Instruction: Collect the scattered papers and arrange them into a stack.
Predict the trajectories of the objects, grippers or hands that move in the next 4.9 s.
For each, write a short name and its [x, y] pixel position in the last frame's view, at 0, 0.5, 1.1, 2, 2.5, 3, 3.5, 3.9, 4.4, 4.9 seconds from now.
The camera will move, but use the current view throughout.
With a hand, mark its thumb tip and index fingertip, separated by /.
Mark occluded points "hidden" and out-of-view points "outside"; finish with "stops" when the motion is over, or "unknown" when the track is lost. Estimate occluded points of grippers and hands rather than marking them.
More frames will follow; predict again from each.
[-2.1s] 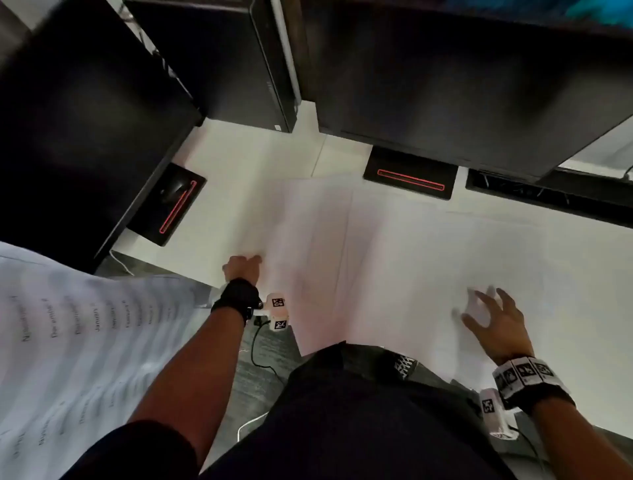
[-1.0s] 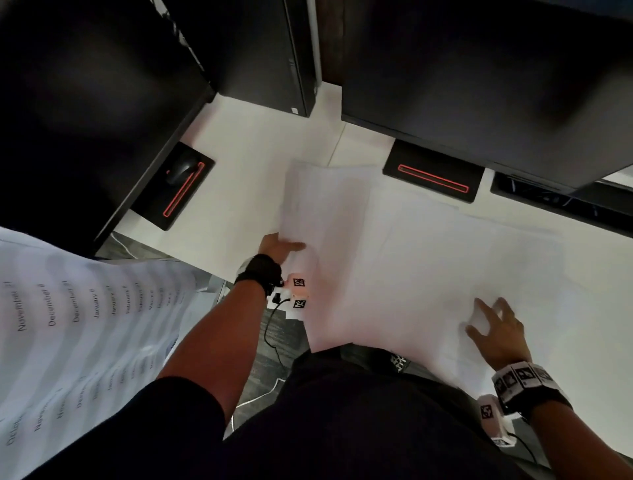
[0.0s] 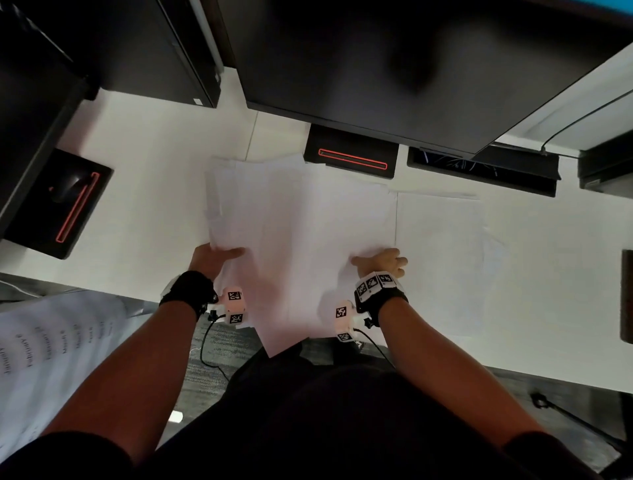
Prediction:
white paper sheets: [321, 252] [320, 251] [334, 258] [329, 256] [333, 258] [336, 258] [346, 258] [358, 258] [385, 261] [381, 248]
left hand: [245, 253]/[236, 245] [250, 251]/[240, 245] [251, 254]/[246, 249] [248, 252]/[241, 248] [250, 253]/[243, 250] [246, 254]/[240, 249] [247, 254]/[243, 250] stops
right hand: [350, 258]/[387, 257] [314, 248]/[324, 245] [445, 276]/[491, 282] [435, 273]/[470, 279] [448, 274]/[473, 281] [472, 281]/[480, 283] [497, 279]/[505, 284] [531, 272]/[532, 274] [614, 273]/[619, 266] [549, 252]/[544, 262]

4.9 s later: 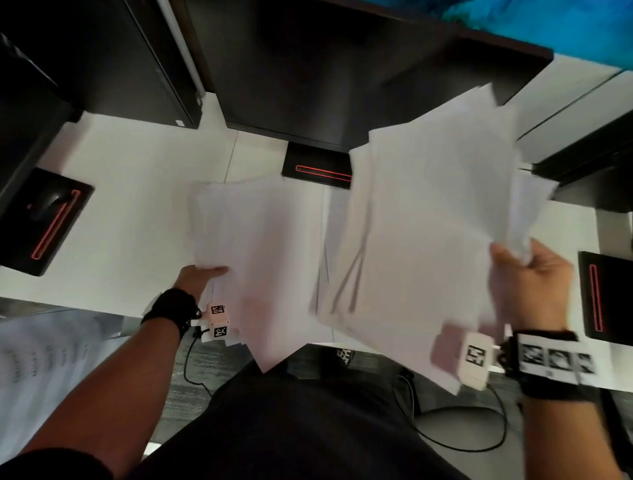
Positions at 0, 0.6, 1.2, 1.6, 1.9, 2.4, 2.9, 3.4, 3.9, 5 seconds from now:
white paper sheets: [356, 255] [298, 264] [304, 264] [308, 268] [307, 268] [304, 268] [305, 270] [308, 270] stops
left hand: [230, 270]/[224, 267] [230, 265]/[221, 266] [223, 289]/[223, 281] [226, 281]/[216, 277] [231, 278]/[227, 270] stops
right hand: [498, 245]/[495, 255] [332, 259]/[343, 256] [392, 272]/[410, 270] [406, 279]/[447, 289] [399, 276]/[433, 274] [380, 272]/[411, 269] [369, 274]/[385, 272] [426, 279]/[433, 276] [418, 278]/[434, 274] [405, 281]/[422, 281]

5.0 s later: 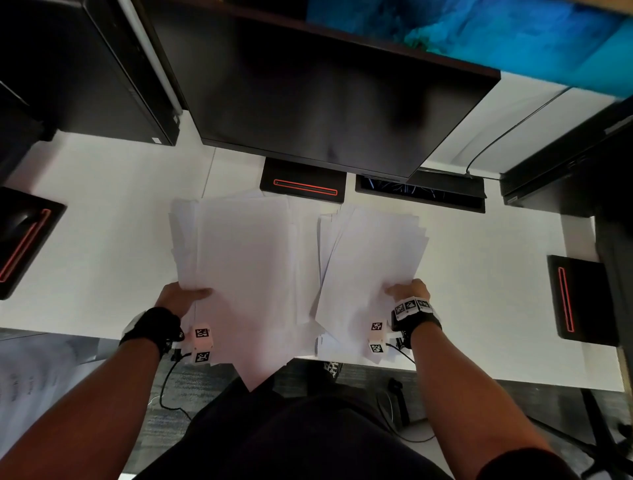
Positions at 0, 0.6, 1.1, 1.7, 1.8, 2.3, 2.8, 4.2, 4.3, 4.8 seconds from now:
white paper sheets: [292, 282] [302, 283] [285, 272] [264, 281] [262, 281] [263, 281] [273, 283] [280, 284] [280, 285] [306, 280]
left hand: [212, 293]/[201, 288] [212, 293]/[205, 285] [214, 296]/[209, 287] [218, 284]/[211, 277] [218, 288]/[209, 280] [219, 288]/[207, 285] [216, 291]/[202, 288] [222, 290]/[215, 284] [222, 291]/[215, 286] [222, 295]/[215, 291]
right hand: [384, 290]/[400, 289] [431, 300]/[431, 290] [344, 285]/[346, 266] [286, 284]/[296, 262] [294, 279]/[300, 260] [308, 274]/[318, 271] [350, 275]/[357, 273] [362, 293]/[373, 281] [363, 286]/[374, 284] [424, 279]/[437, 277]

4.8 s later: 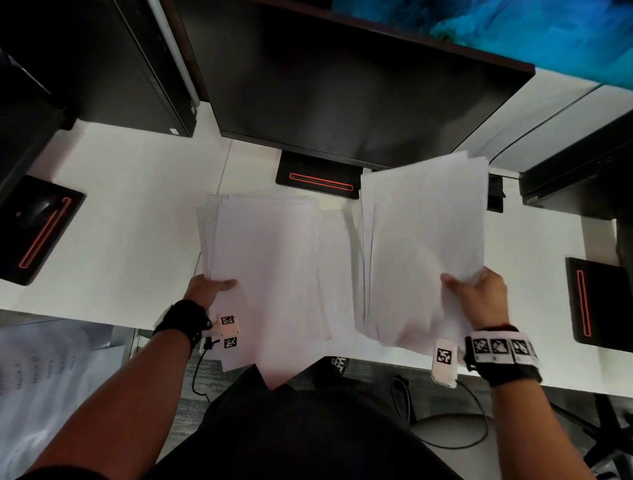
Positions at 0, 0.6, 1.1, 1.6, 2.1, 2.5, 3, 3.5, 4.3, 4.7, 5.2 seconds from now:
white paper sheets: [321, 275] [280, 280] [283, 280] [285, 278] [296, 280] [317, 273] [283, 278] [300, 275] [295, 277] [292, 285] [323, 190]
left hand: [237, 287]/[230, 283] [241, 265]/[232, 278] [240, 282]/[230, 279] [242, 279]/[229, 278] [244, 280]/[234, 278] [246, 281]/[238, 277] [232, 243]/[231, 268] [266, 267]/[253, 268] [265, 264]/[250, 268] [257, 271]/[241, 271] [269, 227]/[267, 208]
right hand: [442, 278]/[454, 276] [302, 281]/[319, 264] [349, 275]/[371, 273] [349, 274]/[360, 272] [378, 274]/[391, 275] [454, 252]/[470, 251] [321, 270]/[339, 260] [326, 272]/[349, 269] [323, 278]/[331, 271] [322, 283]/[330, 277] [370, 239]/[380, 227]

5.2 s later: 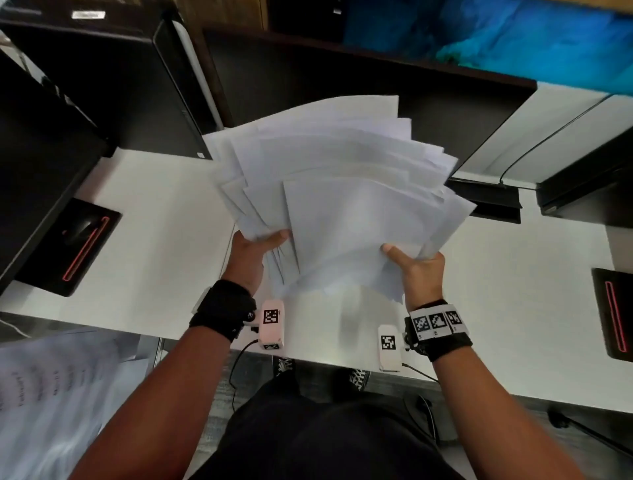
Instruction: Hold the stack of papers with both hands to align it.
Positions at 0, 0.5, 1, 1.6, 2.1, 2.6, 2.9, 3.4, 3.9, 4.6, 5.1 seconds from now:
white paper sheets: [338, 203] [361, 206] [378, 223] [379, 218] [400, 212] [381, 204] [377, 206] [378, 210] [376, 216] [380, 210] [384, 215]
left hand: [288, 238]/[286, 221] [318, 230]/[312, 206] [328, 235]/[325, 209] [334, 234]/[331, 210] [340, 227]/[333, 217] [333, 215]/[332, 191] [330, 214]/[330, 190] [329, 207]/[327, 185] [323, 239]/[321, 221] [336, 238]/[334, 220] [337, 226]/[335, 203]
right hand: [384, 249]/[394, 238] [394, 240]/[408, 232] [407, 251]/[420, 248] [400, 245]/[411, 229] [398, 240]/[416, 226] [412, 224]/[423, 197] [410, 219]/[423, 193] [415, 219]/[426, 193] [396, 237]/[409, 234] [394, 242]/[406, 231] [411, 226]/[423, 207]

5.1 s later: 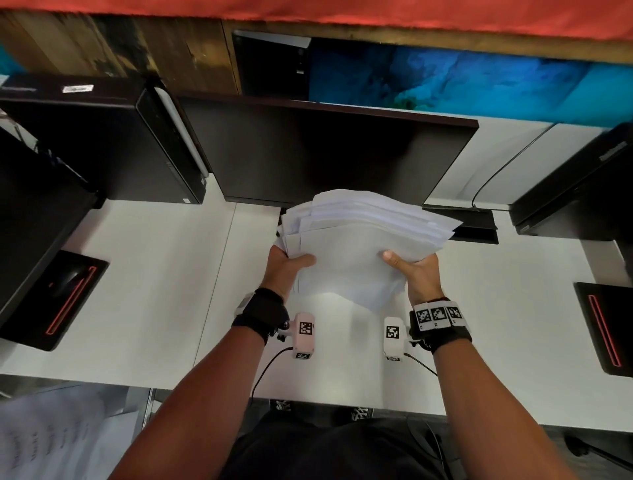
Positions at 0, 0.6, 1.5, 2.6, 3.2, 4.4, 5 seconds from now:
left hand: [313, 262]/[311, 240] [315, 197]/[293, 194] [272, 206]/[298, 209] [294, 216]/[319, 217] [336, 256]/[302, 220] [323, 266]/[312, 244] [323, 261]/[318, 238]
right hand: [383, 256]/[395, 237] [383, 249]/[395, 222] [388, 254]/[398, 238] [390, 255]/[402, 236] [421, 224]/[429, 220] [380, 268]/[399, 244] [379, 266]/[387, 249]

